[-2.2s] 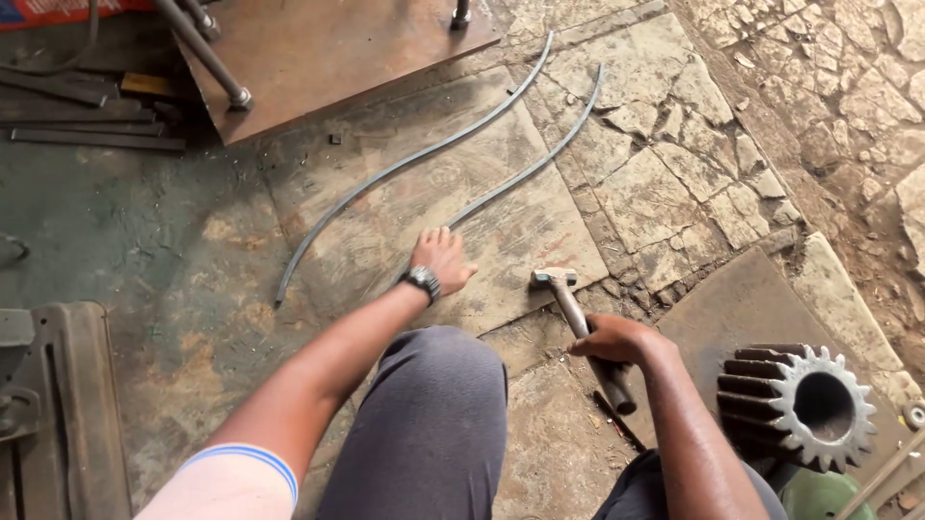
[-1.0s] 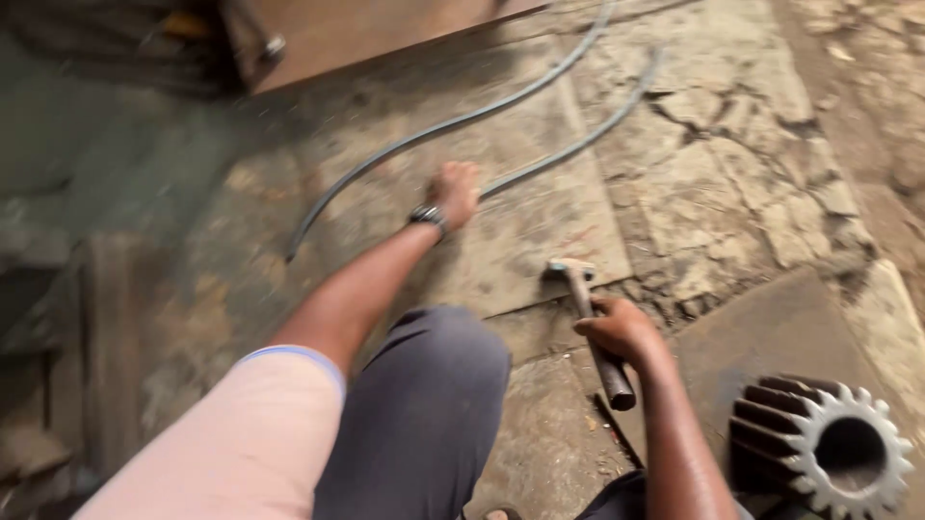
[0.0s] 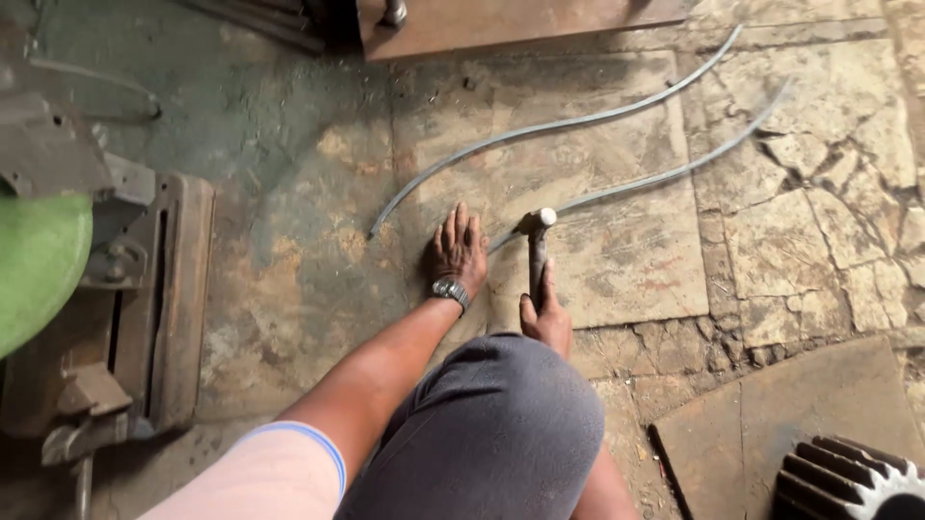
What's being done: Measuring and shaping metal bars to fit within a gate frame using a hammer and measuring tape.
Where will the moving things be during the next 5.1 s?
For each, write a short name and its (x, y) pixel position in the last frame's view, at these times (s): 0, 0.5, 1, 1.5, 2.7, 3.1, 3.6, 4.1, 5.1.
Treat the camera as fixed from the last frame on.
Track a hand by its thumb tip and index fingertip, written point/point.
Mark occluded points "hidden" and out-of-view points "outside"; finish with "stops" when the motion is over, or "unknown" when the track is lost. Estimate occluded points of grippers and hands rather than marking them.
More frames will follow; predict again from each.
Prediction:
hammer: (538, 274) (601, 259) (608, 266) (605, 273) (658, 362) (659, 407) stops
S-curved metal bar: (614, 191) (554, 207) (546, 215) (528, 232) (555, 229) (816, 260) outside outside outside
left hand: (486, 240)/(474, 214) (448, 276)/(451, 259) (424, 289)/(428, 272) (386, 314)/(390, 299) (379, 328)/(377, 306) (744, 306)/(759, 279) outside (912, 299)/(922, 314) (919, 301)/outside
right hand: (525, 300)/(555, 262) (580, 281)/(624, 253) (588, 280)/(636, 254) (588, 282)/(627, 261) (647, 342)/(681, 338) outside (856, 388)/(846, 386) (868, 394)/(868, 390) (867, 402)/(866, 394)

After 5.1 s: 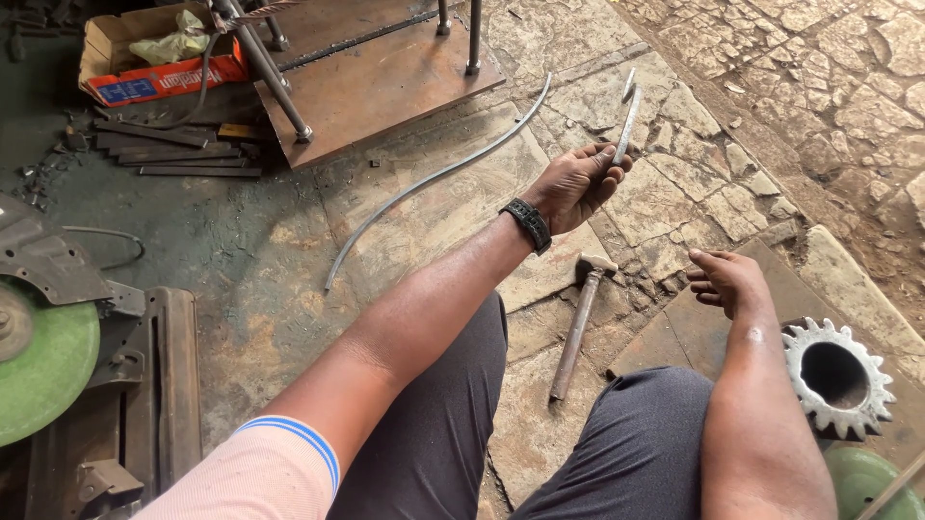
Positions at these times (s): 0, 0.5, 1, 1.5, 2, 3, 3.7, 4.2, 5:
hammer: (577, 325) (577, 325) (577, 325) (577, 325) (577, 325) (577, 325) (577, 325) (569, 329) (493, 255)
S-curved metal bar: (630, 118) (639, 109) (635, 111) (631, 111) (529, 195) (509, 211) (510, 207) stops
left hand: (607, 148)/(621, 150) (614, 150)/(627, 151) (609, 148)/(623, 150) (604, 144)/(619, 148) (433, 264)/(436, 264) (410, 312)/(413, 312) (439, 298)/(444, 295) (441, 270)/(429, 247) (445, 272)/(432, 243)
right hand: (691, 255)/(700, 257) (691, 256)/(699, 259) (692, 258)/(698, 260) (692, 261)/(698, 264) (706, 273)/(715, 277) (678, 280)/(685, 279) (625, 316)/(646, 310) (558, 325)/(569, 323) (493, 283)/(515, 248)

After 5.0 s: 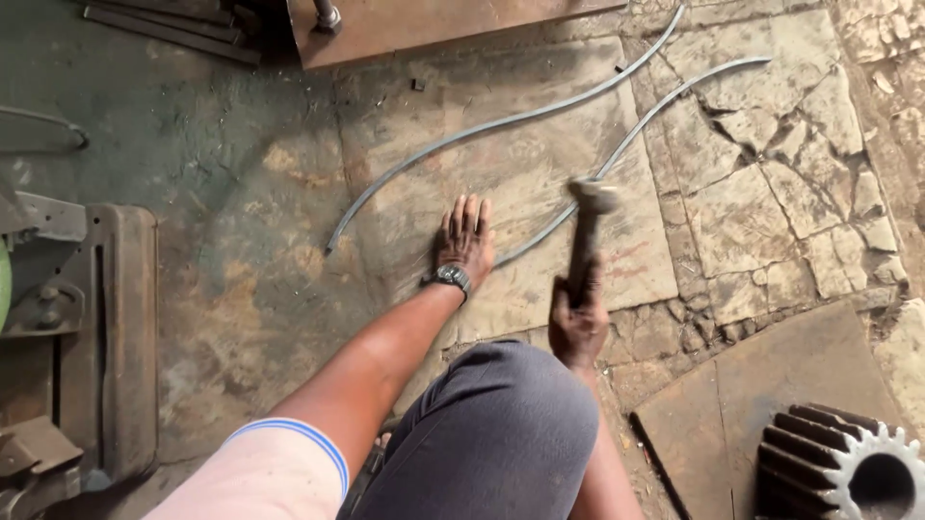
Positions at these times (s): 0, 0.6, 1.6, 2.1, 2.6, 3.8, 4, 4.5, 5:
hammer: (581, 260) (603, 327) (669, 342) (666, 320) (668, 312) (663, 306) (665, 314) (651, 327) (651, 335)
S-curved metal bar: (603, 170) (612, 167) (915, 240) outside outside (905, 190) (766, 152) (553, 134) (538, 151)
left hand: (494, 232)/(487, 196) (501, 240)/(493, 211) (845, 296)/(851, 271) (868, 259)/(888, 248) (878, 245)/(902, 231) (859, 216)/(857, 215) (709, 204)/(682, 199) (416, 202)/(388, 197) (396, 225)/(378, 212)
right hand: (561, 279)/(603, 249) (584, 338)/(628, 320) (652, 347)/(662, 333) (660, 327)/(666, 335) (653, 334)/(659, 337) (655, 386)/(663, 379) (654, 343)/(663, 337) (643, 334)/(654, 324) (641, 345)/(651, 331)

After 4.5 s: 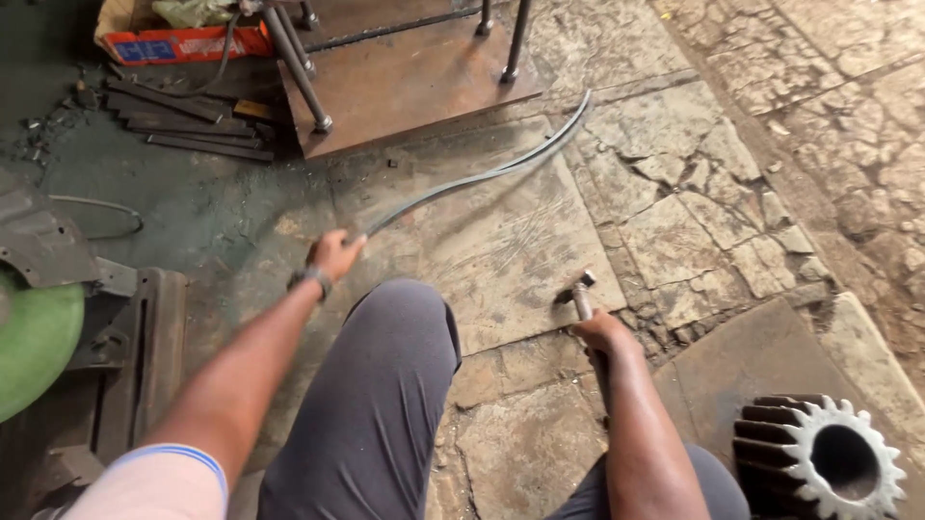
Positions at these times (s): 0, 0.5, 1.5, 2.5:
S-curved metal bar: (474, 178) (467, 193) (470, 176) (509, 112)
S-curved metal bar: (470, 181) (470, 181) (463, 173) (489, 129)
left hand: (369, 239)/(350, 240) (357, 262)/(342, 253) (352, 252)/(330, 248) (397, 170)/(377, 201)
right hand: (576, 332)/(590, 326) (579, 345)/(591, 336) (587, 428)/(576, 371) unknown

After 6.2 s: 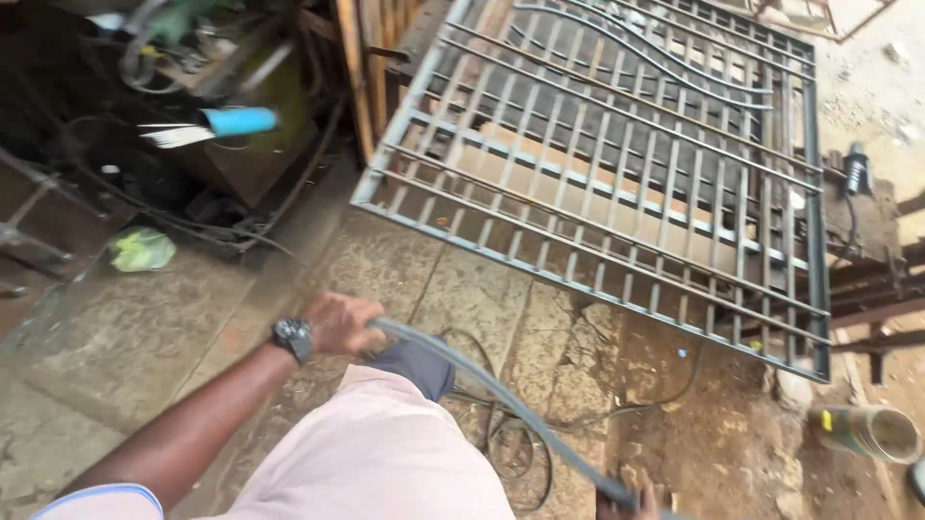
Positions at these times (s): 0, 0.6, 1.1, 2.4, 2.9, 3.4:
S-curved metal bar: (513, 406) (546, 274) (553, 228) (533, 216) (534, 211) (553, 242)
S-curved metal bar: (517, 400) (585, 227) (610, 178) (541, 200) (542, 195) (563, 198)
left hand: (382, 335)/(373, 319) (440, 193)/(436, 180) (467, 167)/(458, 158) (376, 167)/(378, 160) (376, 162)/(378, 158) (396, 156)/(397, 148)

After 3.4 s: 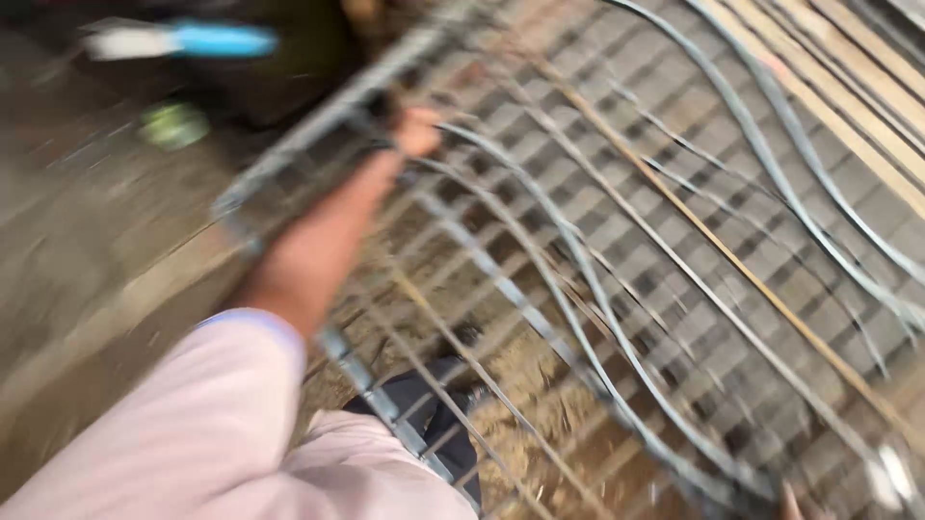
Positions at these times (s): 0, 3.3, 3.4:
S-curved metal bar: (596, 289) (586, 330) (586, 330)
left hand: (429, 125)/(438, 116) (360, 238)/(365, 216) (363, 268)/(368, 245)

